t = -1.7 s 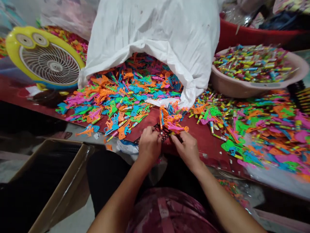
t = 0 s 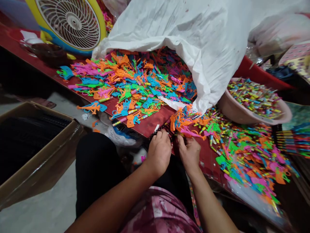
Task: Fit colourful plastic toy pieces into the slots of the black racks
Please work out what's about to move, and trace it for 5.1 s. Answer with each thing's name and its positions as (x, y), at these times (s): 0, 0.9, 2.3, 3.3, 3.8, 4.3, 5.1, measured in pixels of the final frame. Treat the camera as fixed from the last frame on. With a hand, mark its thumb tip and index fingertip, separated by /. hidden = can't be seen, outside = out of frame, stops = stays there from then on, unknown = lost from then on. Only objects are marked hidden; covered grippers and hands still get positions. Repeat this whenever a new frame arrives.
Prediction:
black slotted rack with colourful toys: (171, 133) (172, 132) (178, 134) (180, 136) (177, 132) (178, 132) (190, 136)
left hand: (168, 143)/(168, 138) (170, 147)/(171, 139) (175, 132)/(171, 125) (177, 132)/(174, 117) (178, 132)/(176, 121) (181, 132)/(172, 115) (182, 142)/(172, 125)
right hand: (179, 136)/(179, 142) (179, 135)/(180, 144) (192, 132)/(189, 133) (190, 134)/(188, 132) (188, 133)/(185, 133) (229, 151)/(224, 145) (226, 150)/(226, 148)

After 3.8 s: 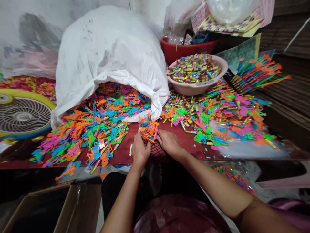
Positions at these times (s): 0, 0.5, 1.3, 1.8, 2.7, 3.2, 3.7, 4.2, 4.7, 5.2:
black slotted rack with colourful toys: (152, 138) (152, 138) (160, 136) (155, 140) (157, 136) (160, 134) stops
orange plastic toy with blue tube: hidden hidden hidden hidden hidden hidden hidden (178, 151) (176, 159) hidden
left hand: (149, 140)/(144, 132) (150, 139)/(136, 130) (153, 148)/(139, 139) (154, 154)/(137, 139) (152, 148)/(144, 143) (151, 150)/(138, 139) (164, 161)/(167, 153) (179, 151)/(172, 143) (176, 155)/(175, 154) (150, 145)/(139, 139)
right hand: (157, 135)/(157, 136) (195, 128)/(191, 125) (199, 125)/(200, 123) (172, 137)/(166, 128) (180, 135)/(175, 128) (201, 123)/(201, 122) unknown

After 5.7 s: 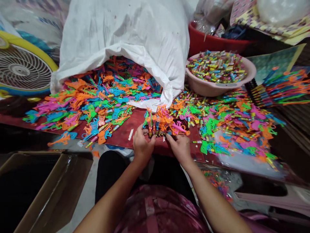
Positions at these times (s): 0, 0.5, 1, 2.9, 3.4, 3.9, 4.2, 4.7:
black slotted rack with colourful toys: (163, 127) (163, 126) (171, 125) (161, 122) (159, 126) (157, 129) (145, 129) (139, 126)
pink and green plastic toy: hidden hidden hidden (189, 116) (187, 120) (176, 124) (170, 129) (169, 130)
left hand: (153, 136)/(145, 125) (153, 136)/(147, 126) (156, 134)/(150, 121) (147, 129)/(136, 115) unknown

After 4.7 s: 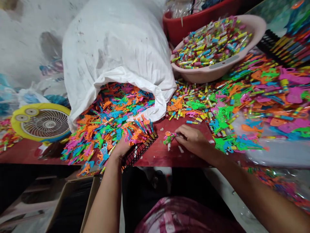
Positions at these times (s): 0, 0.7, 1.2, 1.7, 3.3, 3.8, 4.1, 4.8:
pink and green plastic toy: (169, 138) (176, 125) (175, 126) (176, 123) stops
left hand: (141, 137)/(140, 128) (142, 140)/(140, 128) (122, 137)/(122, 131) (141, 124)/(142, 116) (139, 125)/(137, 123) (141, 126)/(140, 121) (141, 124)/(136, 120) (141, 121)/(135, 119)
right hand: (177, 136)/(177, 137) (184, 129)/(183, 127) (179, 130)/(176, 128) (152, 133)/(151, 133) (156, 130)/(156, 127) (154, 131)/(153, 123) (154, 133)/(153, 124) (156, 132)/(152, 125)

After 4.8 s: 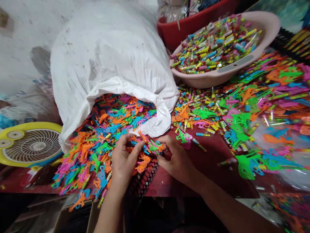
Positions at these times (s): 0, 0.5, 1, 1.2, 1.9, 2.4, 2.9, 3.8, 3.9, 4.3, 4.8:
black slotted rack with colourful toys: (144, 168) (144, 170) (141, 175) (142, 173) (143, 170) (144, 171) (144, 169) (144, 170) (144, 170) (144, 170) (142, 170)
left hand: (143, 141)/(135, 137) (144, 142)/(137, 134) (143, 148)/(138, 135) (143, 147)/(138, 138) (143, 144)/(140, 140) (143, 148)/(142, 142) (144, 149)/(141, 139) stops
right hand: (161, 154)/(156, 146) (156, 155)/(151, 147) (157, 151)/(153, 150) (158, 150)/(156, 150) (160, 150)/(160, 151) (157, 153)/(152, 143) (158, 152)/(154, 149) (162, 157)/(159, 154) stops

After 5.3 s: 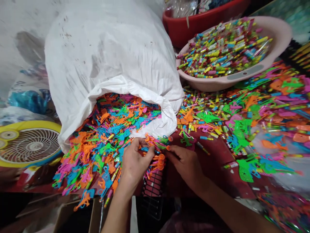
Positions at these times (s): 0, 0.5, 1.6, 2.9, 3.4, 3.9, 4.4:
black slotted rack with colourful toys: (155, 173) (157, 172) (160, 159) (157, 163) (152, 177) (160, 176) (157, 177)
right hand: (167, 151)/(164, 150) (170, 153)/(168, 157) (173, 155)/(170, 155) (172, 160)/(167, 156) (164, 149)/(159, 149) (179, 157)/(170, 149) (170, 156)/(163, 154)

